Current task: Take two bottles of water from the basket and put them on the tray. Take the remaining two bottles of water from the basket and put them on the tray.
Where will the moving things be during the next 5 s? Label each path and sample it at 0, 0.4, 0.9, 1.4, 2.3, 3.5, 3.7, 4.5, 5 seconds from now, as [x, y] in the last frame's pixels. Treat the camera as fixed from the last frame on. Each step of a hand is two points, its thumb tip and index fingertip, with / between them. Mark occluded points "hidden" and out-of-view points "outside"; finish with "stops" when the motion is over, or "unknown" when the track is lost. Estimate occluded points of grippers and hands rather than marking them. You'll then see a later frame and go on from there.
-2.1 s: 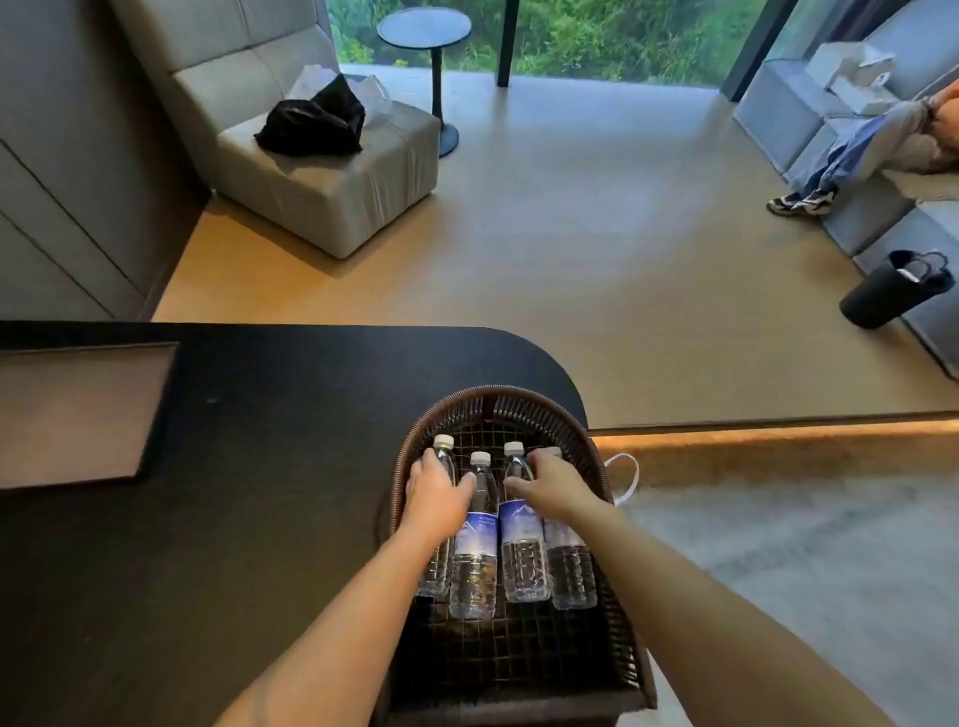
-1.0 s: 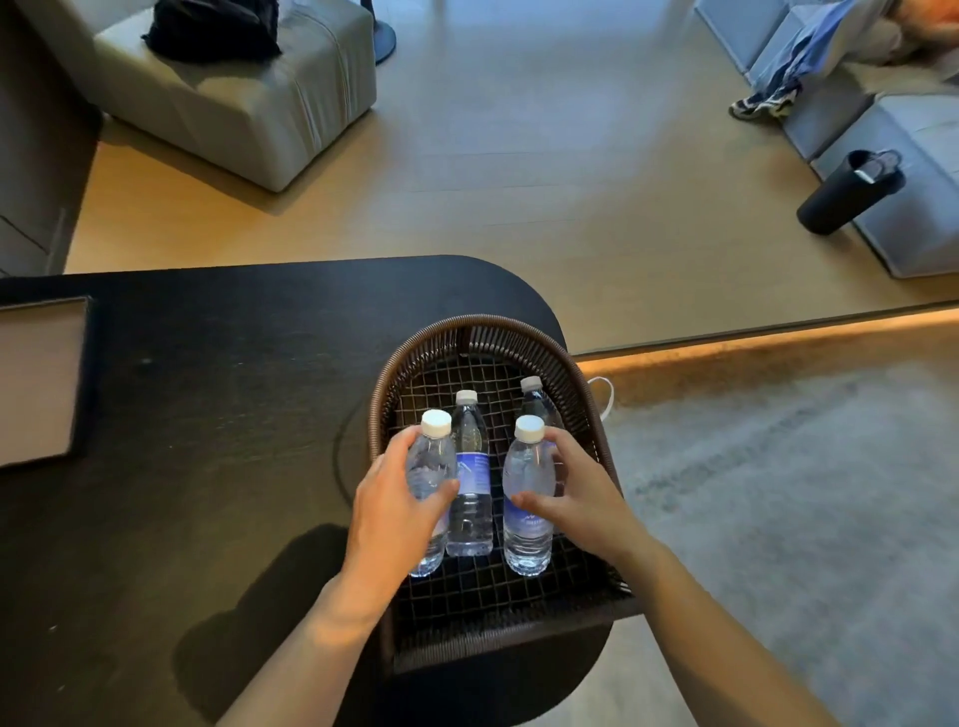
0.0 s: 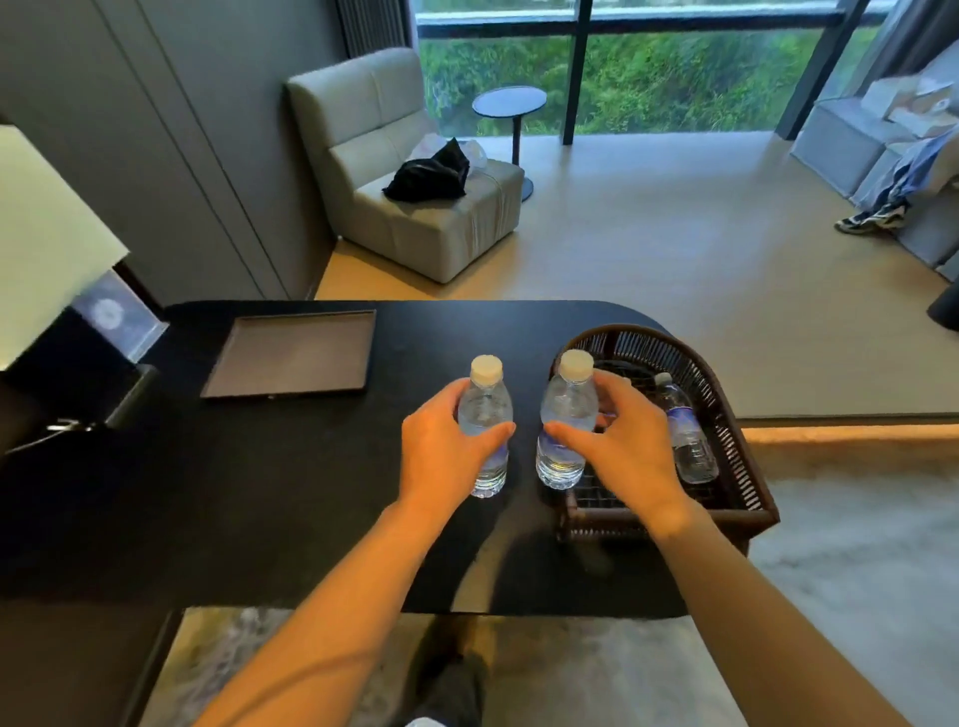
clear water bottle with blue label: [485, 426] [328, 409] [218, 354] [223, 318] [229, 301] stops
clear water bottle with blue label: [568, 421] [417, 395] [284, 344] [261, 306] [258, 294] stops
left hand: [509, 426]/[481, 378] [343, 400]/[311, 368] [219, 345]/[196, 326] [222, 309]/[202, 293] [225, 293]/[207, 274] [294, 384]/[290, 384] [339, 420]/[334, 420] [591, 443]/[581, 444] [640, 400]/[609, 393]
right hand: [548, 428]/[573, 375] [394, 396]/[417, 353] [261, 347]/[281, 315] [243, 309]/[257, 282] [237, 295]/[253, 269] [340, 382]/[360, 370] [391, 419]/[411, 408] [644, 450]/[662, 445] [668, 407]/[679, 410]

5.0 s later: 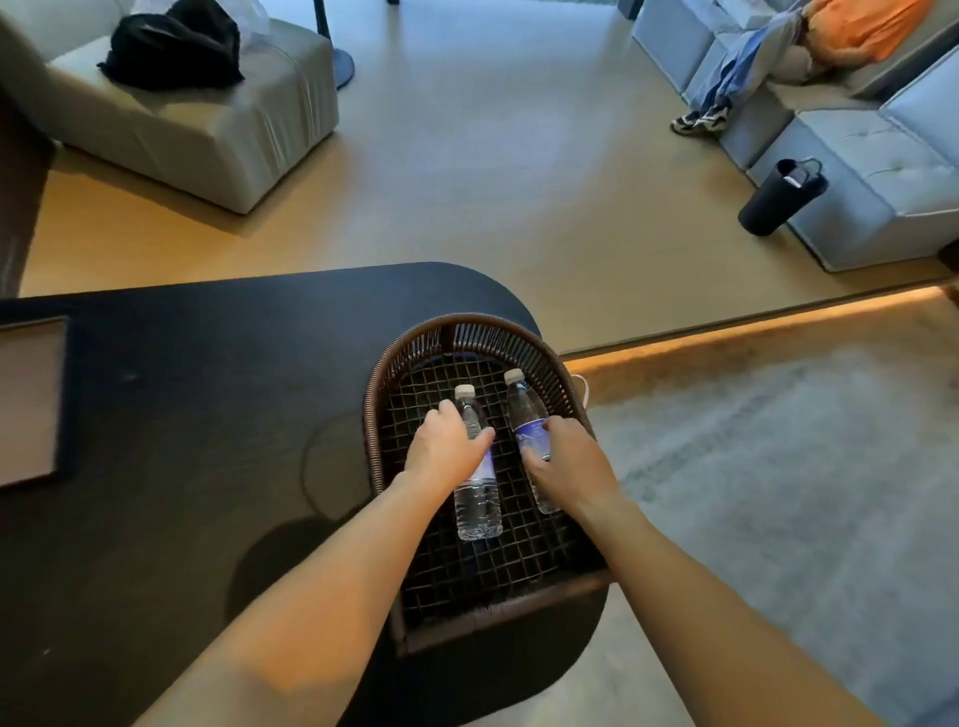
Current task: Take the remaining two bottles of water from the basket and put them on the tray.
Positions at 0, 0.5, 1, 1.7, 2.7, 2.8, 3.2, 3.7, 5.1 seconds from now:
clear water bottle with blue label: [475, 463] [465, 463] [456, 469] [452, 524] outside outside outside outside outside
clear water bottle with blue label: [533, 441] [533, 441] [517, 446] [530, 516] outside outside outside outside outside
left hand: [490, 429]/[453, 418] [481, 425]/[453, 416] [469, 446]/[448, 416] [480, 533]/[448, 464] outside outside outside outside outside
right hand: [524, 444]/[537, 440] [503, 412]/[527, 391] [490, 428]/[509, 413] [508, 532]/[552, 477] outside outside outside outside outside

